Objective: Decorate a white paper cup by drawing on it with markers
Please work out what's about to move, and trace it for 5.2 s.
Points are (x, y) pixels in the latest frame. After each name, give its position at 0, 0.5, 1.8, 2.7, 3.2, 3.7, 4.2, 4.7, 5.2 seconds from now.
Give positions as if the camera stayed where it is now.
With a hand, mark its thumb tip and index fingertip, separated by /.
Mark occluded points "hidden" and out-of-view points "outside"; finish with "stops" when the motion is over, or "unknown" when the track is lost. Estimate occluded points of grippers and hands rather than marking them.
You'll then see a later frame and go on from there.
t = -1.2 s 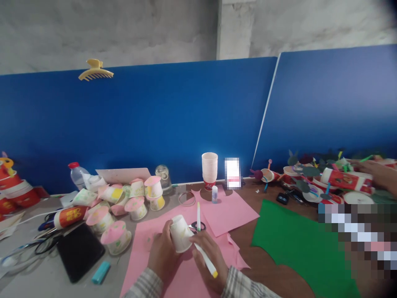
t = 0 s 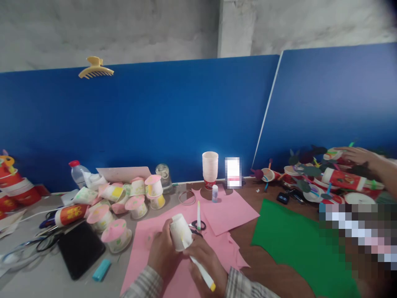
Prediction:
white marker with yellow end: (201, 268) (203, 250) (206, 254) (202, 249) (203, 261) (204, 263) (205, 265) (202, 266) (202, 268)
right hand: (191, 264)/(182, 255) (195, 246)/(189, 238) (196, 250)/(191, 240) (194, 245)/(188, 238) (193, 257)/(186, 247) unknown

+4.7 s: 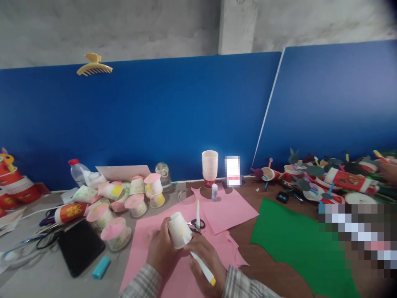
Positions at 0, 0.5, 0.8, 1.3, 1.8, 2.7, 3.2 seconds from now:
white marker with yellow end: (201, 264) (200, 266) (200, 266) (201, 265) (202, 263) (202, 248) (202, 255)
right hand: (190, 258)/(183, 250) (189, 262)/(182, 253) (189, 261)/(182, 251) (192, 261)/(183, 251) (192, 257)/(184, 247) (194, 245)/(188, 237) (193, 251)/(187, 242)

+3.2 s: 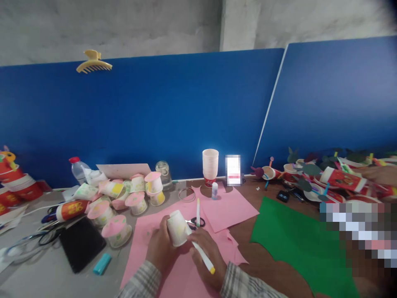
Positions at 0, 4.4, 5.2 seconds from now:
white marker with yellow end: (202, 253) (204, 251) (194, 261)
right hand: (193, 249)/(187, 240) (193, 245)/(189, 239) (186, 264)/(182, 256)

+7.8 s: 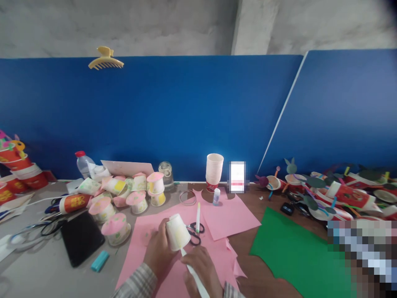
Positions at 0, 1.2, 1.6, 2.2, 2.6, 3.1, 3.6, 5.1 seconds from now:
white marker with yellow end: (195, 277) (196, 276) (202, 262) (198, 275) (205, 263) (201, 272) (206, 262) (200, 274)
right hand: (184, 271)/(181, 263) (187, 272)/(182, 259) (195, 255)/(189, 248) (187, 267)/(184, 259) (196, 254)/(191, 249) (192, 264)/(187, 259) (199, 254)/(192, 249) (191, 267)/(185, 263)

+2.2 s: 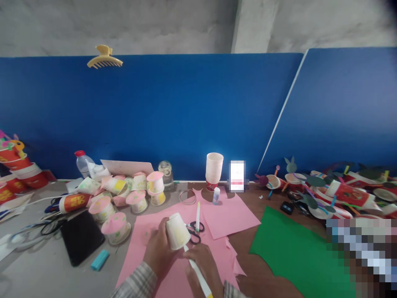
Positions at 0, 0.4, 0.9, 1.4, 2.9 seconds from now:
white marker with yellow end: (198, 273) (205, 261) (201, 271) (206, 261) (200, 273)
right hand: (187, 266)/(183, 258) (196, 252)/(191, 248) (192, 262)/(187, 257) (199, 252)/(192, 248) (190, 266)/(184, 262)

